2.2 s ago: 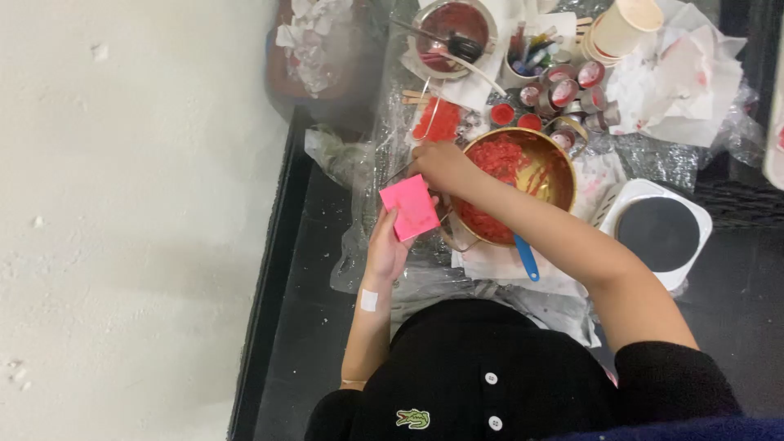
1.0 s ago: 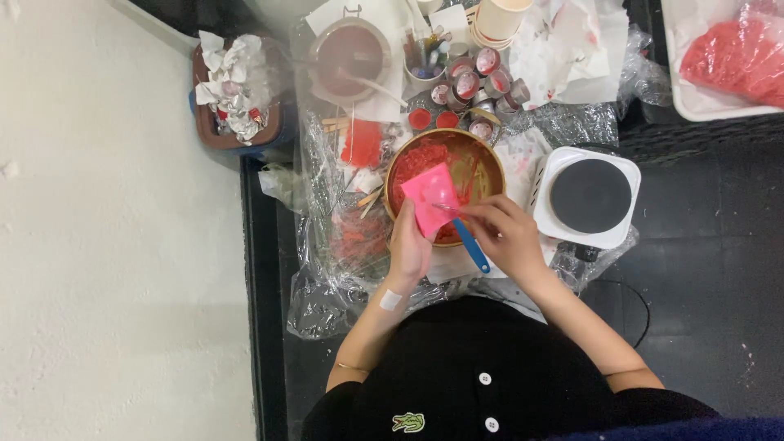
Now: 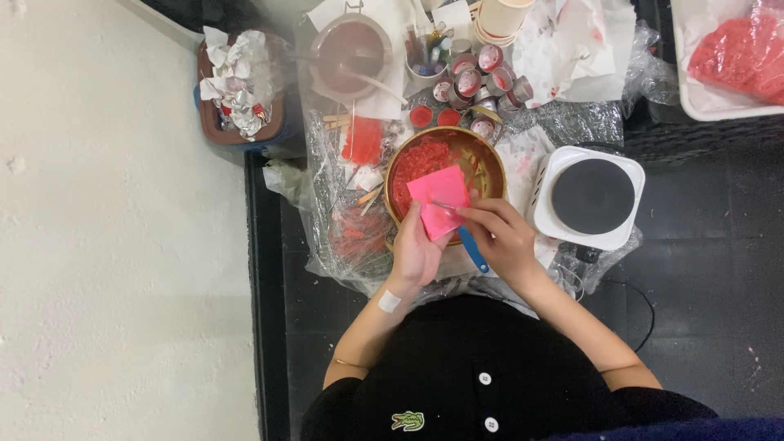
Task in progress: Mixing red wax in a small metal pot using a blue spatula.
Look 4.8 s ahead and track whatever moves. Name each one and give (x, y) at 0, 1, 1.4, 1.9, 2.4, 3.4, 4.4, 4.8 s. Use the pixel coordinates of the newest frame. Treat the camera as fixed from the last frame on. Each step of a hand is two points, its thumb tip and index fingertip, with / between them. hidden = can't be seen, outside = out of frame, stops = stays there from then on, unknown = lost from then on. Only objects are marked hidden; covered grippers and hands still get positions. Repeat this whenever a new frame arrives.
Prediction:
pink square silicone mold: (440, 200) (451, 213) (426, 202) (418, 189) (413, 185) (423, 188) stops
thin scraping stick: (447, 207) (462, 195) (469, 178) (446, 206) (433, 208) (438, 197) (453, 180) (466, 181)
left hand: (412, 201)/(439, 186) (422, 207)/(448, 196) (403, 198)/(430, 180) (393, 190)/(417, 172) (390, 192)/(413, 167) (400, 197)/(421, 172) (418, 203)/(410, 177) (418, 200)/(414, 172)
right hand: (466, 218)/(463, 207) (470, 194)/(467, 185) (483, 185)/(475, 175) (464, 216)/(456, 204) (455, 221)/(444, 207) (456, 208)/(447, 196) (468, 195)/(464, 183) (480, 193)/(477, 179)

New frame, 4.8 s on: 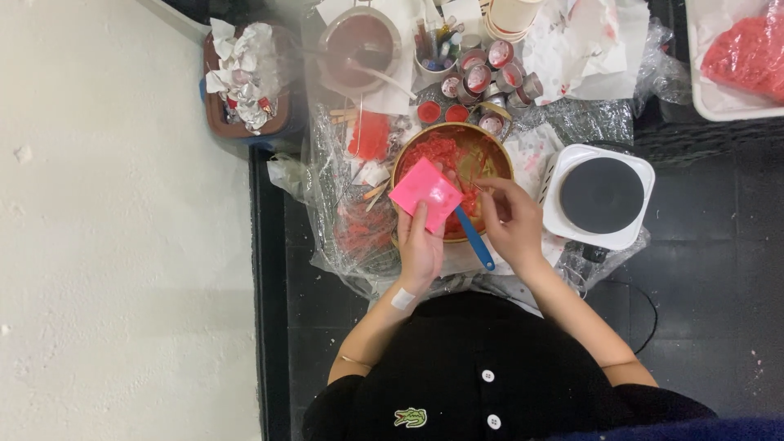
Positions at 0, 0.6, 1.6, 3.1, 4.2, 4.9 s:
pink square silicone mold: (426, 194) (436, 200) (421, 194) (419, 193) (428, 199) (354, 195)
thin scraping stick: (470, 184) (468, 184) (469, 182) (469, 183) (493, 155) (459, 173)
left hand: (422, 202)/(418, 174) (433, 215)/(432, 194) (414, 206)/(409, 184) (412, 205)/(407, 183) (425, 210)/(425, 198) (342, 202)/(348, 194)
right hand: (485, 195)/(482, 181) (466, 190)/(473, 183) (478, 197)/(475, 195) (471, 195)/(474, 187) (500, 160)/(509, 161) (472, 182)/(464, 170)

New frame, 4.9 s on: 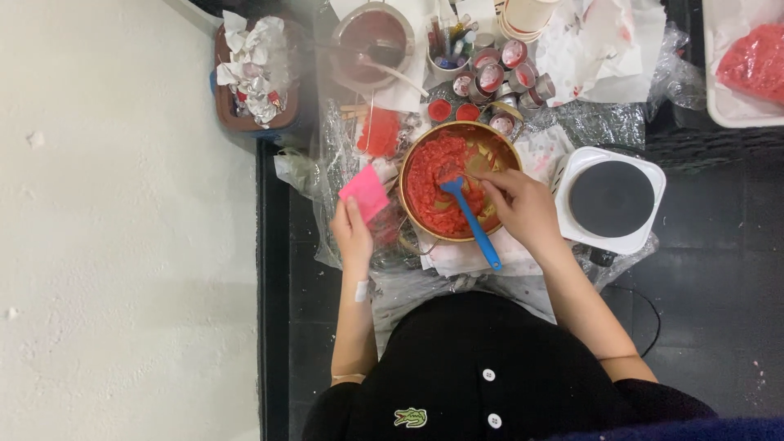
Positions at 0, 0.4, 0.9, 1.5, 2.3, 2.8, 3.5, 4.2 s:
pink square silicone mold: (365, 194) (374, 198) (383, 205) stops
blue spatula: (473, 224) (473, 224) (480, 225) (544, 149) (530, 150) (485, 196) (541, 172) (537, 206)
gold metal pot with red wax: (461, 180) (461, 180) (461, 180) (461, 180) (470, 188) (467, 190) (473, 194) (480, 198)
left hand: (352, 199)/(358, 192) (410, 209)/(406, 195) (404, 196)/(412, 196) (428, 224)/(399, 200) (400, 211)/(395, 197) (396, 204)/(394, 191) (431, 257)/(404, 234) (447, 262)/(413, 256)
right hand: (486, 186)/(479, 174) (492, 196)/(486, 179) (497, 232)/(472, 216) (555, 147)/(557, 139) (536, 144)/(537, 134) (483, 203)/(480, 198) (542, 162)/(537, 163) (541, 193)/(544, 197)

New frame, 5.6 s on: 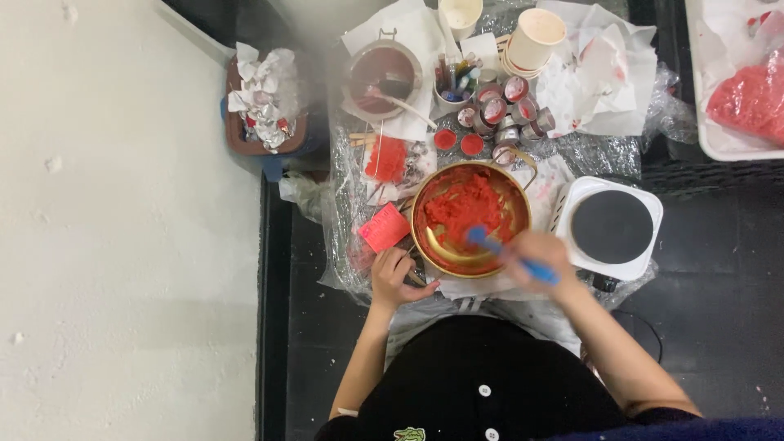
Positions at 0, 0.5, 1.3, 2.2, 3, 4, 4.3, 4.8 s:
blue spatula: (511, 255) (523, 234) (496, 240) (517, 232) (494, 224) (489, 229) (510, 232) (526, 219)
left hand: (438, 278)/(408, 268) (437, 282)/(409, 270) (437, 277)/(410, 268) (434, 269)/(408, 257) (439, 269)/(410, 258) (416, 260)/(408, 251) (410, 255)/(404, 246) (451, 299)/(423, 275)
right hand: (505, 245)/(513, 249) (510, 245)/(522, 252) (498, 251)/(503, 256) (505, 237)/(510, 240) (489, 227)/(490, 223) (480, 239)/(481, 231) (506, 251)/(507, 237) (521, 213)/(523, 212)

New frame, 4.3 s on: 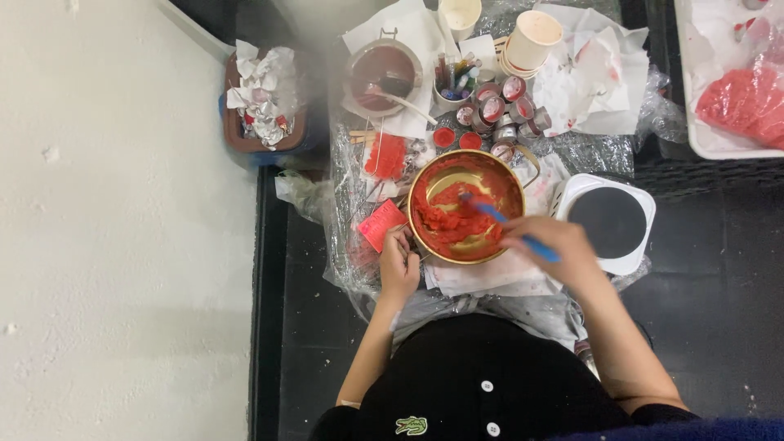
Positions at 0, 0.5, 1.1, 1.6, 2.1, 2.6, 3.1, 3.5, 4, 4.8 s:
blue spatula: (511, 228) (526, 215) (505, 196) (509, 172) (543, 206) (521, 234) (517, 238) (511, 238) (510, 240) (504, 240)
thin scraping stick: hidden hidden hidden hidden hidden hidden hidden (448, 161) (465, 154) (466, 155)
left hand: (410, 251)/(404, 242) (451, 295)/(423, 271) (454, 293)/(421, 279) (443, 287)/(414, 274) (442, 288)/(413, 271) (436, 277)/(423, 259) (377, 203)/(368, 199) (440, 170)/(436, 165) (461, 160)/(458, 158) (455, 164)/(452, 160)
right hand: (507, 246)/(507, 233) (522, 210)/(523, 209) (486, 189)/(494, 190) (499, 194)/(502, 182) (525, 209)/(534, 206) (519, 229)/(517, 230) (518, 239)/(516, 239) (511, 244)/(513, 245) (509, 250)/(509, 250) (502, 253)/(505, 251)

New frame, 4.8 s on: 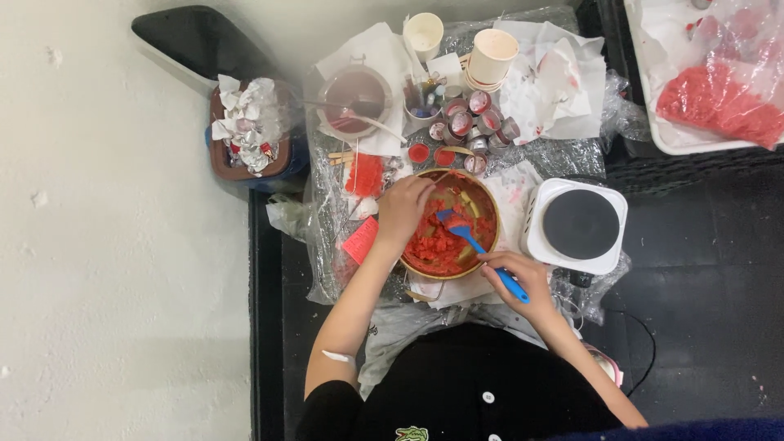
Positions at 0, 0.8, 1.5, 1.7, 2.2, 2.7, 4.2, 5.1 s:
left hand: (431, 187)/(428, 183) (433, 191)/(436, 182) (424, 188)/(431, 179) (431, 187)/(436, 179) (422, 183)/(430, 172) (429, 184)/(427, 179) (438, 189)/(435, 189) (441, 164)/(437, 160)

